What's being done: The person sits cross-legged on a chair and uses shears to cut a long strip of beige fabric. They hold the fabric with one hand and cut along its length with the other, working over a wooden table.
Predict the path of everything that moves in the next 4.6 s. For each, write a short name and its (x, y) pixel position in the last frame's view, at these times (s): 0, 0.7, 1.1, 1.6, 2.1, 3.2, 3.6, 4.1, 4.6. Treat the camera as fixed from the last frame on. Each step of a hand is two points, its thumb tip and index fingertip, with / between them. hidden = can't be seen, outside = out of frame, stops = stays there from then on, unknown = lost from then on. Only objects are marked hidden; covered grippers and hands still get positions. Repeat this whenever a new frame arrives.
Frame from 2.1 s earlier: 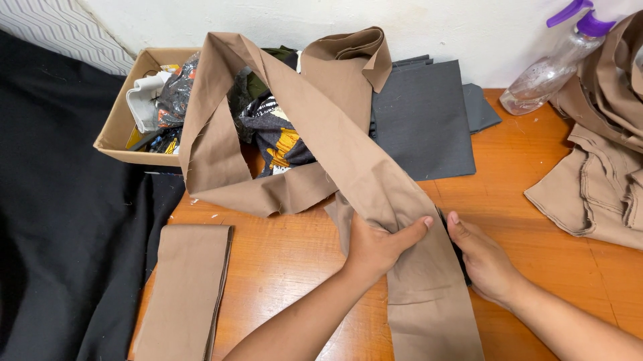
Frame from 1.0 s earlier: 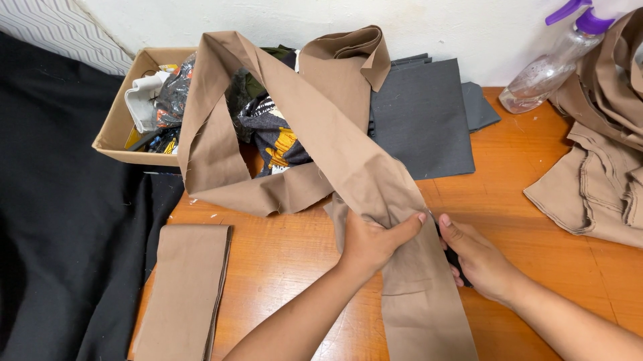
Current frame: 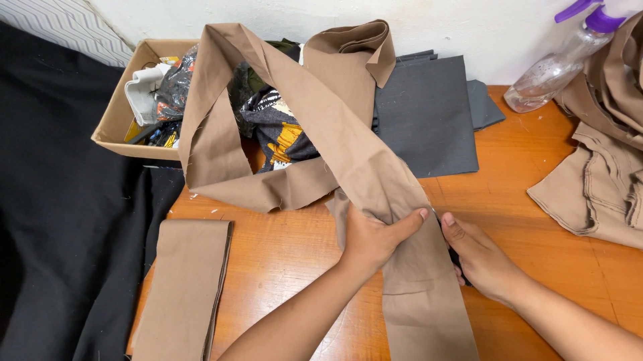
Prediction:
long beige fabric strip: (346, 147) (345, 147) (345, 147) (346, 148) (347, 148) (361, 149) (372, 155) (368, 159) (367, 159)
small black shears: (453, 255) (454, 253) (453, 254) (457, 249) (456, 248) (494, 207) (476, 217) (468, 220) (481, 213)
left hand: (424, 209)/(413, 203) (425, 209)/(412, 207) (424, 209)/(409, 206) (418, 203)/(411, 206) (421, 201)/(433, 201) (439, 225)/(435, 189) (445, 235)/(452, 198) (431, 215)/(411, 185) (421, 208)/(411, 189)
right hand: (444, 214)/(438, 255) (446, 215)/(447, 257) (444, 214)/(440, 255) (451, 211)/(449, 255) (459, 211)/(448, 251) (468, 197)/(463, 198) (449, 218)/(445, 213) (440, 222)/(440, 219) (451, 205)/(451, 204)

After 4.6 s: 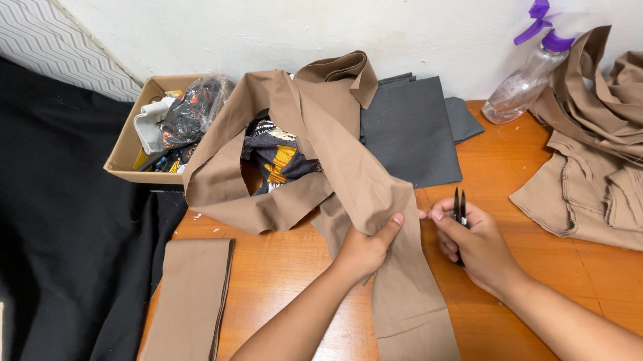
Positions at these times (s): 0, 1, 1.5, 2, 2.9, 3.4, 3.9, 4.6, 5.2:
long beige fabric strip: (354, 173) (327, 169) (343, 169) (346, 171) (347, 169) (346, 169) (346, 170) (349, 169) (352, 171)
small black shears: (460, 219) (446, 237) (453, 244) (445, 260) (447, 268) (446, 267) stops
left hand: (405, 217)/(397, 200) (373, 196)/(401, 199) (410, 223)/(397, 206) (419, 228)/(409, 215) (422, 231)/(412, 226) (422, 232)/(414, 225) (422, 232)/(412, 226) (417, 227)/(416, 227) (423, 232)/(421, 229)
right hand: (432, 212)/(433, 211) (413, 248)/(418, 241) (459, 213)/(425, 231) (442, 225)/(443, 269) (436, 222)/(426, 261) (434, 220)/(419, 257) (430, 220)/(419, 254) (435, 218)/(420, 258) (437, 217)/(416, 252)

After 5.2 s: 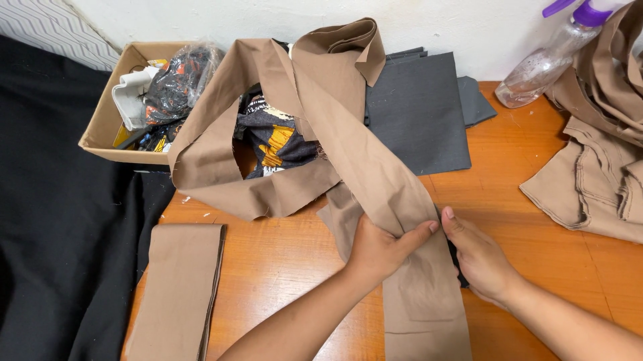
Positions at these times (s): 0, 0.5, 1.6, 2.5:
small black shears: (453, 255) (454, 254) (453, 258) (443, 234)
left hand: (433, 224)/(431, 221) (434, 223)/(430, 220) (433, 223)/(431, 216) (387, 204)/(386, 152)
right hand: (447, 207)/(421, 243) (445, 205)/(424, 246) (442, 205)/(403, 215) (422, 242)/(415, 240)

